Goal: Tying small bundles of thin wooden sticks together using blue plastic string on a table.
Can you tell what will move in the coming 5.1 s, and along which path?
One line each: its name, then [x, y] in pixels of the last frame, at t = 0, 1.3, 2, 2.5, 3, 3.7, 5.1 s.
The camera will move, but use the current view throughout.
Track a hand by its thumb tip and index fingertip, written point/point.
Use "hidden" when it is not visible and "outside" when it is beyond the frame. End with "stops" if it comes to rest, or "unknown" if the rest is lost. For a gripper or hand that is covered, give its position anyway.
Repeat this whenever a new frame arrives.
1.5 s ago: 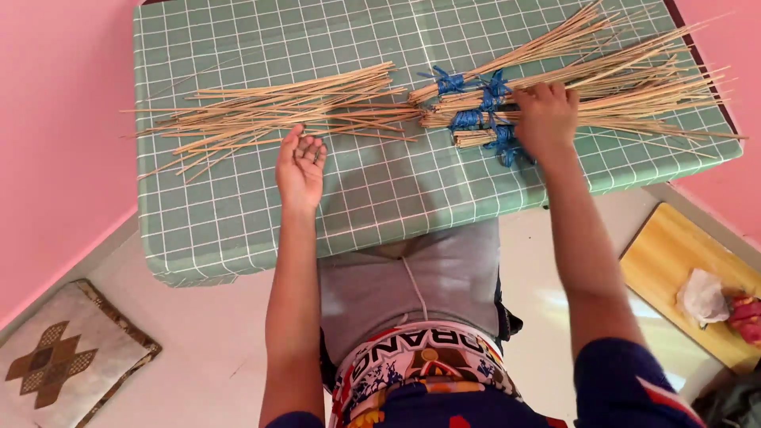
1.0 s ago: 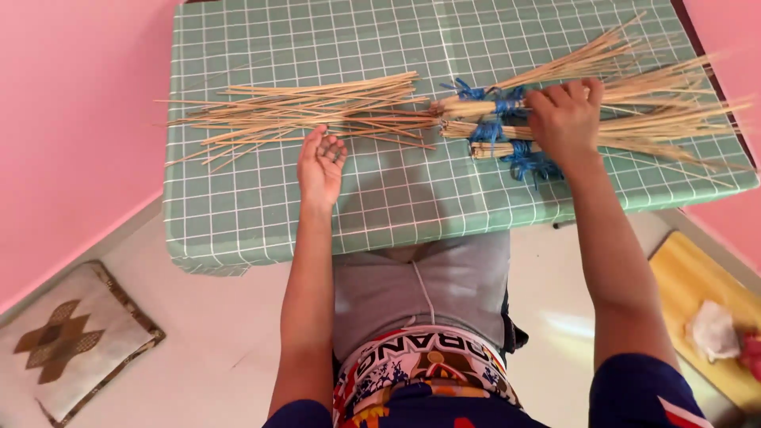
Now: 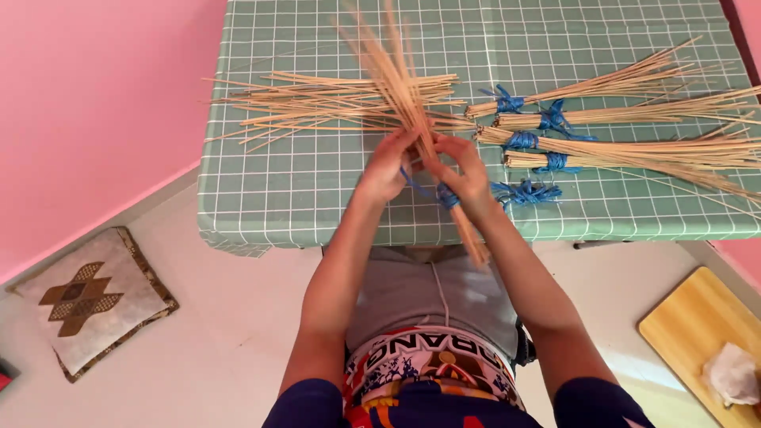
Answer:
bundle of thin wooden sticks: [420, 133] [336, 121] [343, 122] [374, 151] [349, 145] [302, 139] [360, 108]
blue plastic string: [446, 195] [395, 151] [427, 135] [470, 163] [514, 159] [698, 161] [645, 172]
left hand: [415, 124]/[428, 122] [332, 115]/[336, 108] [350, 123]/[340, 109] [392, 147]/[378, 139] [363, 141]/[355, 135] [292, 136]/[278, 127] [379, 120]/[368, 123]
right hand: [424, 166]/[435, 145] [554, 158]/[593, 143] [554, 166]/[567, 152] [460, 169]/[468, 153] [511, 154]/[515, 147] [680, 149]/[711, 136] [524, 166]/[543, 138]

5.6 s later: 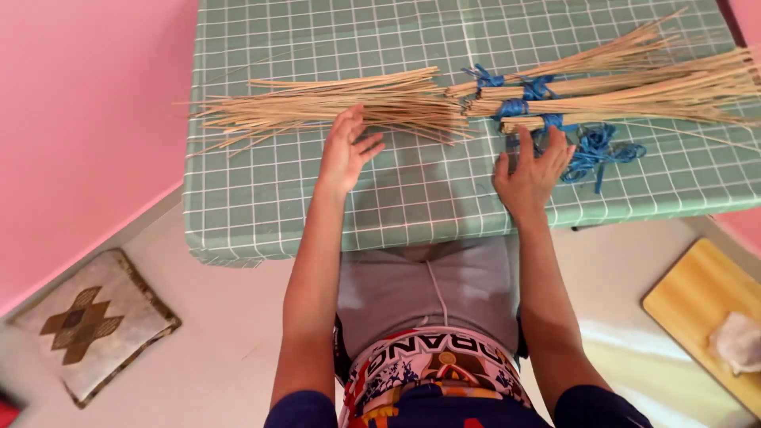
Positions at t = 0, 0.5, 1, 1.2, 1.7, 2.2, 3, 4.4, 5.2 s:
bundle of thin wooden sticks: [601, 102] [604, 103] [607, 106] [612, 104] [590, 62] [547, 62] [392, 122] [351, 155] [346, 154]
blue plastic string: [512, 108] [510, 110] [512, 110] [517, 98] [527, 102] [521, 124] [474, 162] [471, 153] [481, 151]
left hand: [358, 116]/[359, 104] [361, 134]/[366, 128] [365, 140]/[368, 131] [364, 139]/[367, 130] [365, 139]/[369, 120] [346, 160]/[363, 124] [366, 151]/[385, 127] [355, 137]/[364, 153] [352, 134]/[362, 151]
right hand: [500, 157]/[518, 129] [555, 108]/[554, 97] [557, 117]/[555, 92] [554, 111]/[547, 87] [552, 73]/[551, 64] [517, 93]/[524, 76] [420, 145]/[443, 134] [446, 153]/[466, 163] [459, 151]/[472, 163]

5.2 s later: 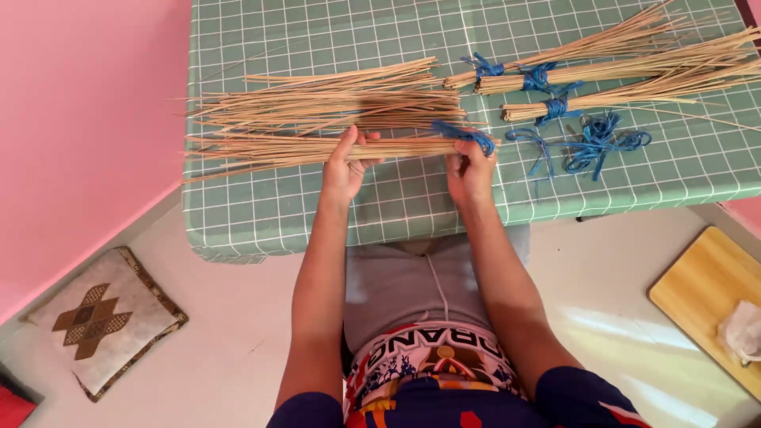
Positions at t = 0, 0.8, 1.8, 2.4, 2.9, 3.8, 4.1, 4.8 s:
bundle of thin wooden sticks: [342, 149] [339, 147] [340, 150] [342, 150] [339, 148] [339, 146] [328, 146] [327, 141]
blue plastic string: [478, 140] [484, 137] [488, 137] [491, 139] [494, 134] [651, 93] [554, 129] [566, 142]
left hand: [349, 128]/[360, 145] [348, 127]/[358, 143] [351, 128]/[358, 143] [350, 129]/[357, 142] [341, 126]/[349, 141] [336, 128]/[343, 137] [324, 120]/[343, 134] [349, 121]/[346, 122]
right hand: [456, 142]/[470, 153] [465, 136]/[484, 148] [468, 133]/[487, 143] [475, 135]/[491, 148] [505, 118]/[505, 138] [657, 87]/[664, 79] [565, 152]/[547, 119] [523, 159]/[507, 153]

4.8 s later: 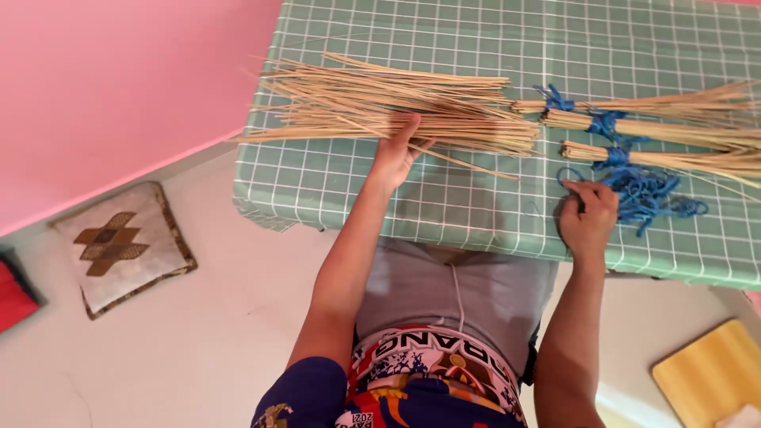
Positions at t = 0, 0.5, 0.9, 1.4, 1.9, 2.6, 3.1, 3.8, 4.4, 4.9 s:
bundle of thin wooden sticks: [392, 127] [393, 114] [404, 106] [408, 108] [408, 108] [408, 108] [408, 108] hidden hidden hidden
bundle of thin wooden sticks: [660, 130] [660, 130] [660, 130] [660, 130] [660, 130] [678, 134] [699, 109] [537, 106] [430, 127] [389, 117]
blue plastic string: [604, 124] [604, 124] [604, 124] [604, 124] [604, 124] [597, 123] [574, 136] [524, 165] [515, 171] [535, 172]
left hand: [418, 113]/[412, 113] [409, 88]/[414, 110] [419, 96]/[424, 112] [400, 117]/[407, 136] [400, 107]/[416, 141] [386, 108]/[407, 138] [389, 108]/[407, 136] [465, 127]/[486, 130] [430, 102]/[416, 114] [388, 96]/[376, 108]
right hand: [578, 196]/[563, 186] [578, 194]/[565, 185] [574, 201]/[565, 188] [574, 199]/[564, 188] [575, 195]/[570, 185] [608, 133]/[607, 110] [604, 114]/[603, 92] [502, 171]/[526, 167] [490, 165]/[514, 161] [525, 173]/[546, 165]

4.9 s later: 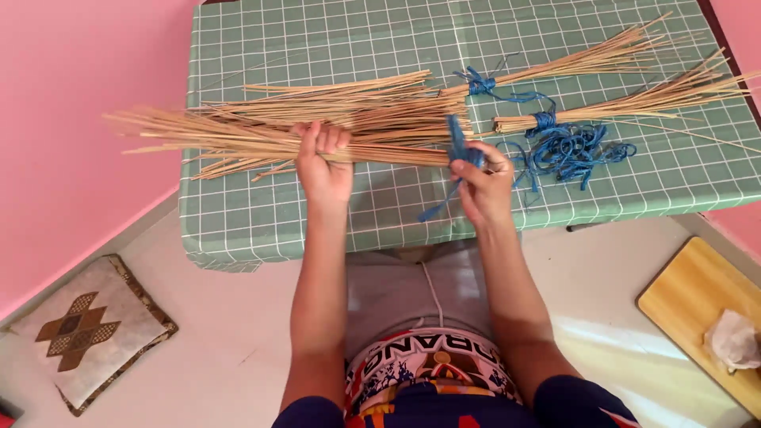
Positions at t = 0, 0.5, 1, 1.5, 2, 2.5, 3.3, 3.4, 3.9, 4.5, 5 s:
bundle of thin wooden sticks: [309, 145] [261, 162] [302, 152] [309, 126] [316, 137] [321, 130] [321, 130] [321, 130] [321, 130] hidden hidden
bundle of thin wooden sticks: [547, 69] [547, 69] [547, 69] [547, 69] [547, 69] [547, 69] [547, 69] [547, 69] [547, 69] [550, 63] [555, 39]
blue plastic string: [468, 158] [593, 139] [585, 134] [595, 131] stops
blue plastic string: [479, 83] [479, 83] [479, 83] [479, 83] [479, 83] [479, 83] [479, 83] [479, 83] [479, 83] [478, 76] [514, 66]
left hand: [308, 122]/[298, 137] [257, 139]/[249, 156] [282, 130]/[303, 134] [316, 102]/[319, 107] [321, 132]/[322, 142] [322, 142]/[320, 144] [364, 129]/[372, 128] [366, 130]/[372, 128] [341, 137]/[348, 141] [339, 144]/[340, 158] [340, 143]/[343, 157]
right hand: [460, 161]/[477, 148] [610, 130]/[615, 120] [535, 148]/[575, 115] [520, 155]/[541, 131] [520, 158]/[537, 135] [520, 159]/[535, 137] [526, 159]/[540, 136] [527, 158]/[545, 130] [535, 136]/[541, 124] [503, 84]/[501, 71] [517, 79]/[521, 56]

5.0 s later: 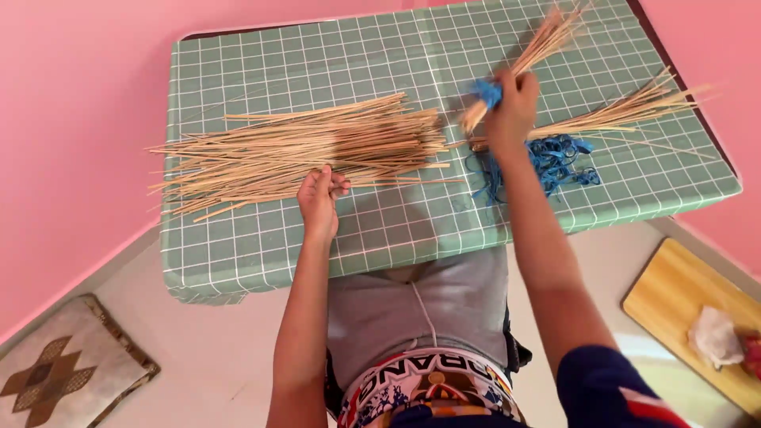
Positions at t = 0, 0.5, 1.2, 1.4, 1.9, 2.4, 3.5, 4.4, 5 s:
bundle of thin wooden sticks: [521, 65] [362, 168] [303, 198] [304, 199] [303, 196] [296, 201] [288, 160] stops
blue plastic string: [485, 92] [447, 186] [426, 176] [433, 174] [449, 172] [454, 174] [487, 166] stops
left hand: [324, 169]/[328, 182] [330, 169]/[349, 146] [269, 168]/[287, 203] [279, 167]/[299, 204] [283, 164]/[297, 200] [276, 167]/[289, 204] [301, 175]/[299, 181] [297, 151]/[284, 149] [326, 166]/[305, 143]
right hand: [490, 102]/[492, 81] [391, 193]/[402, 184] [417, 178]/[416, 169] [410, 183]/[415, 170] [437, 172]/[436, 165] [425, 181]/[429, 174] [515, 191]/[521, 148] [514, 189]/[508, 164] [542, 139]/[536, 127]

